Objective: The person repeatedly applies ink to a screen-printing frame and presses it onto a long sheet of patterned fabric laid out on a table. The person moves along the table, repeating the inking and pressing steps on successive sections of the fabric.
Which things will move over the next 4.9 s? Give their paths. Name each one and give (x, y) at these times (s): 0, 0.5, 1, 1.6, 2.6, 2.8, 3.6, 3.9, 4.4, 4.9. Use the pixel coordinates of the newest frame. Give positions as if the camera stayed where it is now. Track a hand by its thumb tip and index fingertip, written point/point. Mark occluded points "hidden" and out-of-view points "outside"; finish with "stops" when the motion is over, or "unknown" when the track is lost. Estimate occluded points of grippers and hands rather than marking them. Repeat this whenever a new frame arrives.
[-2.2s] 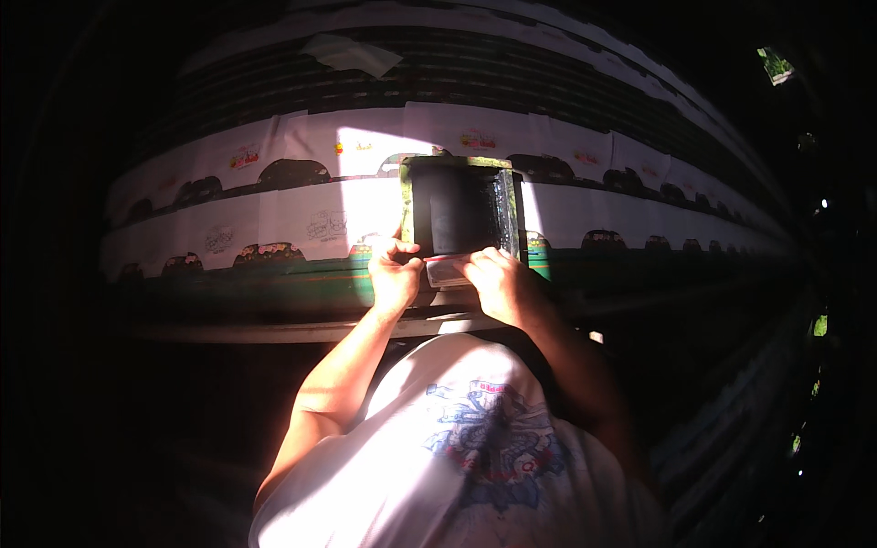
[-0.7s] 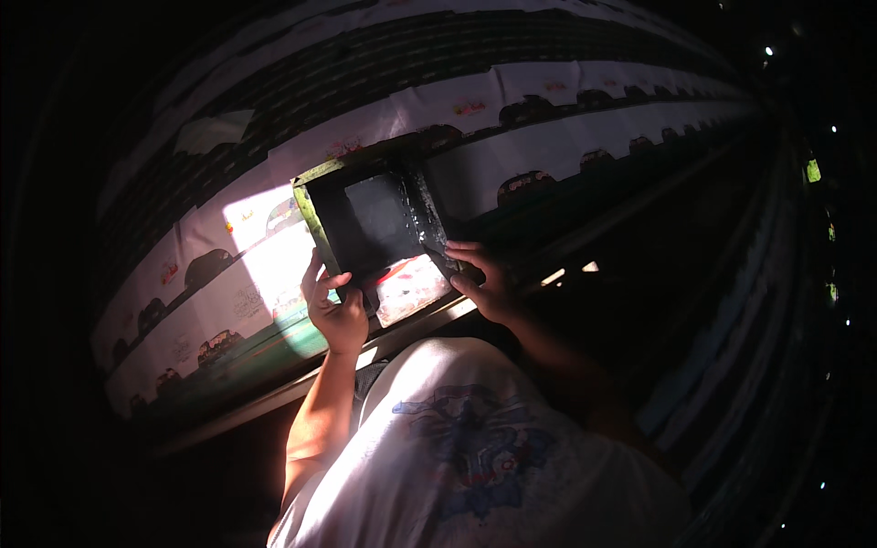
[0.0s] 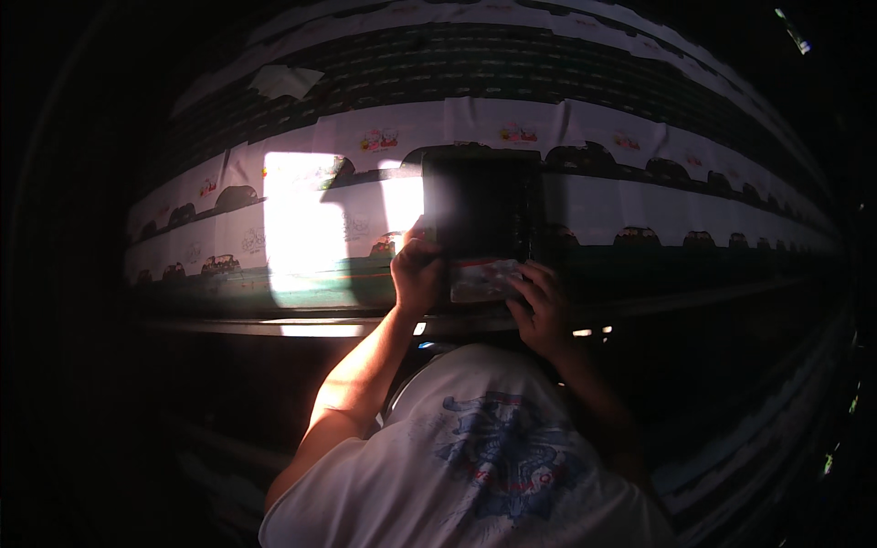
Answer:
green-edged screen-printing frame: (481, 226) (482, 218) (467, 216) (468, 209) (460, 208) (458, 209) (546, 219) (584, 221) (578, 222) (586, 223)
red-striped squeegee: (484, 279) (477, 267) (470, 184) (460, 244) (449, 245) (449, 245) (449, 245) (449, 245) (568, 265) (585, 236)
left hand: (440, 262)/(437, 251) (441, 262)/(437, 253) (432, 260)/(428, 255) (421, 246)/(421, 231) (420, 220)/(417, 202) (416, 222)/(411, 206) (500, 250)/(507, 236) (541, 252)/(546, 239) (536, 249)/(537, 241) (547, 250)/(546, 222)
right hand: (510, 303)/(510, 278) (496, 283)/(478, 265) (487, 192)/(466, 178) (448, 296)/(452, 265) (531, 441)/(541, 432) (530, 443)/(537, 433) (584, 387)/(585, 378) (643, 365)/(645, 357) (610, 298)/(612, 275) (613, 240)/(594, 234)

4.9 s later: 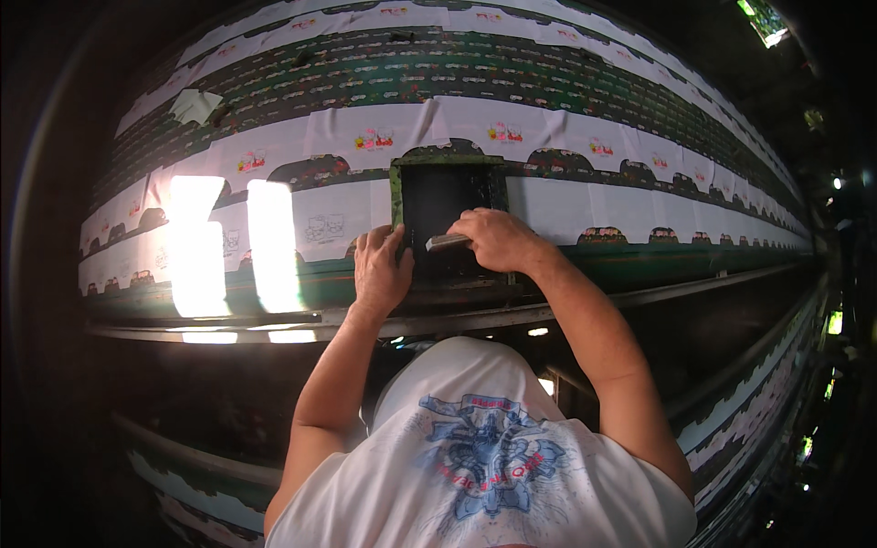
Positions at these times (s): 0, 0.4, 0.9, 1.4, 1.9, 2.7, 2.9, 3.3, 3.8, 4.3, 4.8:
green-edged screen-printing frame: (449, 226) (449, 219) (463, 216) (457, 227) (454, 223) (444, 209) (442, 210) (449, 212) stops
red-striped squeegee: (455, 240) (443, 202) (431, 274) (453, 275) stops
left hand: (402, 256)/(400, 228) (394, 254)/(400, 232) (394, 249)/(399, 235) (389, 230)/(386, 216) (393, 216)/(386, 201) (382, 229)/(376, 213) (382, 224)/(378, 210) (390, 221)/(383, 201) (387, 220)/(377, 213) (380, 215)/(376, 198) (386, 226)/(379, 205)
right hand: (474, 242)/(454, 237) (460, 208)/(440, 196) (444, 289)/(433, 269) (514, 412)/(523, 397) (510, 444)/(520, 435) stops

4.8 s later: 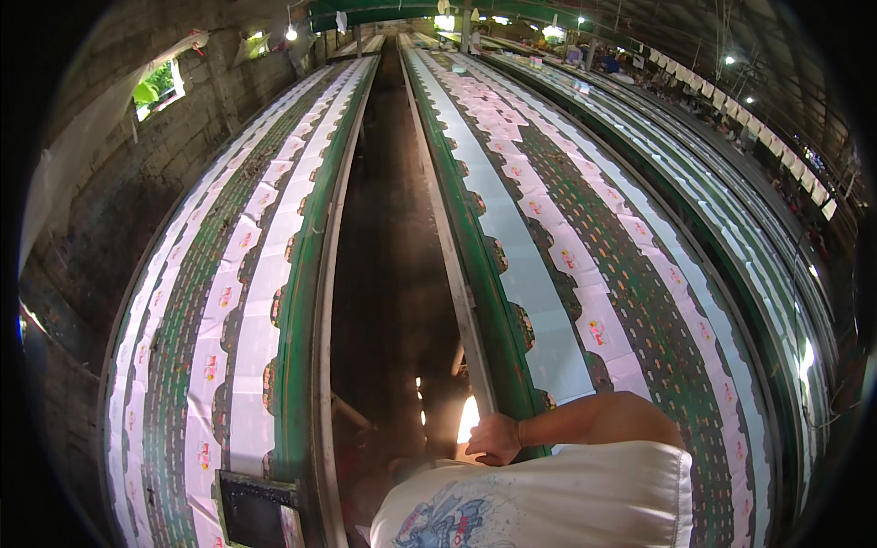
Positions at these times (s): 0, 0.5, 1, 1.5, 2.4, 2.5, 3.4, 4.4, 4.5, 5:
green-edged screen-printing frame: (260, 512) (260, 512) (260, 512) (260, 512) (260, 512) (260, 512) (267, 514) (253, 444) (255, 432) (259, 431)
left hand: outside outside outside/(270, 547) outside outside/(273, 546) outside/(273, 547) outside (286, 478)/(273, 473) (288, 467)/(275, 463) (291, 472)/(283, 473)
right hand: (480, 459)/(473, 453) (480, 458)/(473, 453) (481, 459)/(473, 453) (479, 460)/(471, 455) (481, 458)/(473, 452) (479, 458)/(472, 452) (484, 455)/(478, 449) (391, 419)/(384, 419) (386, 400)/(378, 400) (322, 362)/(315, 362)

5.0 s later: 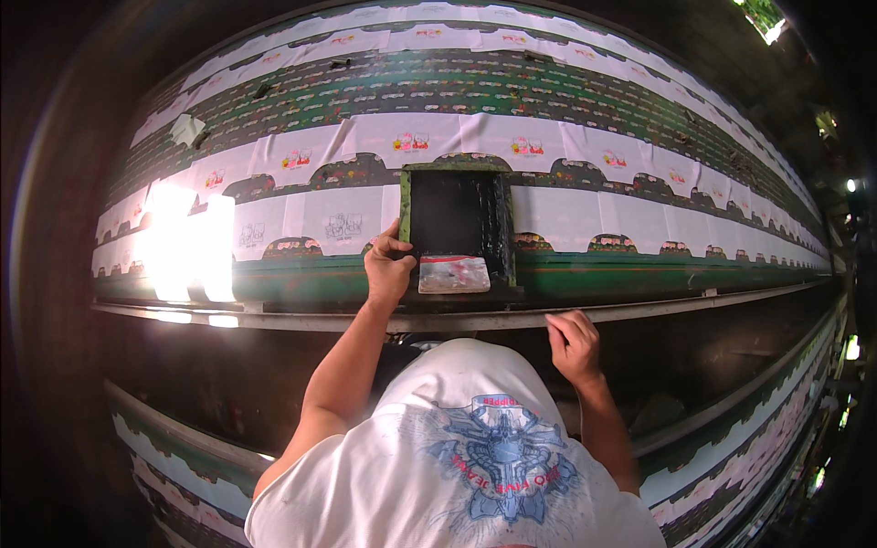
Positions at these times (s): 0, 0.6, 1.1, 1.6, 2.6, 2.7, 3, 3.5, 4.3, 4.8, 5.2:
green-edged screen-printing frame: (458, 230) (460, 230) (459, 230) (453, 226) (477, 241) stops
red-striped squeegee: (454, 274) (450, 260) (462, 188) (452, 263) (449, 257) stops
left hand: (411, 258)/(408, 250) (411, 250)/(410, 242) (407, 245)/(403, 239) (405, 251)/(399, 248) (389, 223)/(388, 219) (388, 221)/(388, 215) (385, 216)/(392, 209) (389, 215)/(383, 212) (393, 215)/(393, 210) (384, 214)/(387, 210) (375, 197)/(375, 188)
right hand: (549, 327)/(548, 320) (470, 264)/(453, 252) (479, 194)/(460, 185) (461, 270)/(447, 255) (504, 452)/(512, 443) (505, 448)/(514, 441) (514, 444)/(521, 438) stops

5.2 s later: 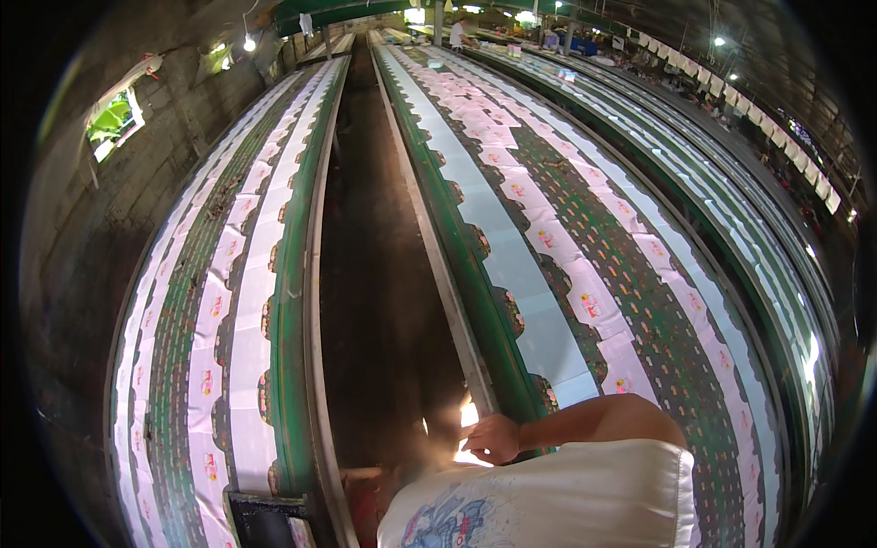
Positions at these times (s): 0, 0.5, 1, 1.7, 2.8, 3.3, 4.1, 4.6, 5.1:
green-edged screen-printing frame: (271, 523) (271, 523) (271, 523) (271, 523) (271, 523) (271, 523) (285, 523) (278, 513) (269, 441)
left hand: outside outside/(256, 448) (166, 429)/(273, 302) unknown
right hand: (473, 451)/(465, 449) (471, 453)/(463, 450) (469, 454)/(463, 451) (471, 453)/(464, 451) (472, 455)/(465, 452) (463, 449)/(456, 448) (334, 509)/(321, 519) (314, 482)/(297, 475) (301, 402)/(287, 400)

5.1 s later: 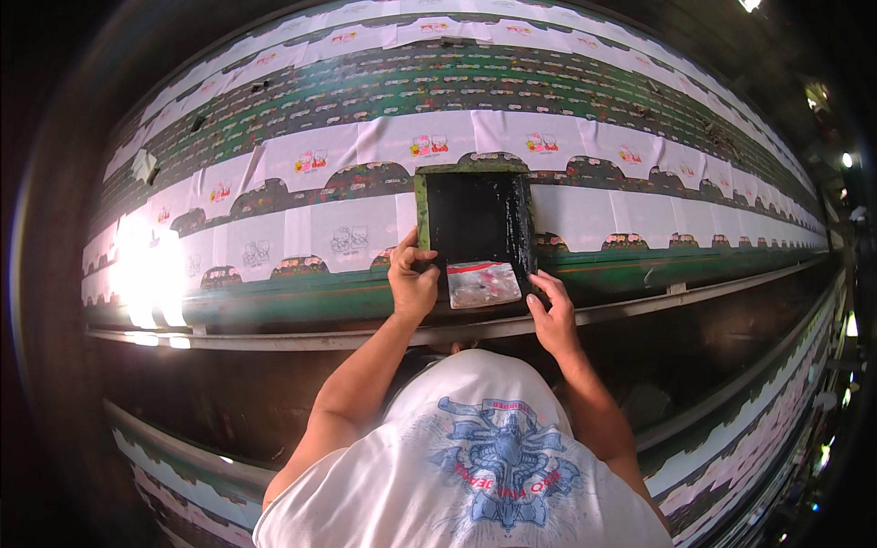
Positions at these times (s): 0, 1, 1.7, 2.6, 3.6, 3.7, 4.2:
green-edged screen-printing frame: (476, 237) (476, 238) (471, 235) (473, 237) (598, 236) stops
red-striped squeegee: (484, 284) (506, 210) (497, 199) (475, 285) (586, 278) stops
left hand: (431, 271)/(433, 257) (419, 251)/(424, 226) (421, 255)/(428, 236) (433, 262)/(426, 236) (535, 265)/(542, 253) stops
right hand: (529, 297)/(532, 277) (509, 229)/(520, 224) (500, 212)/(500, 197) (495, 298)/(472, 280) (617, 286)/(619, 265) (620, 285)/(620, 265) (601, 282)/(589, 269)

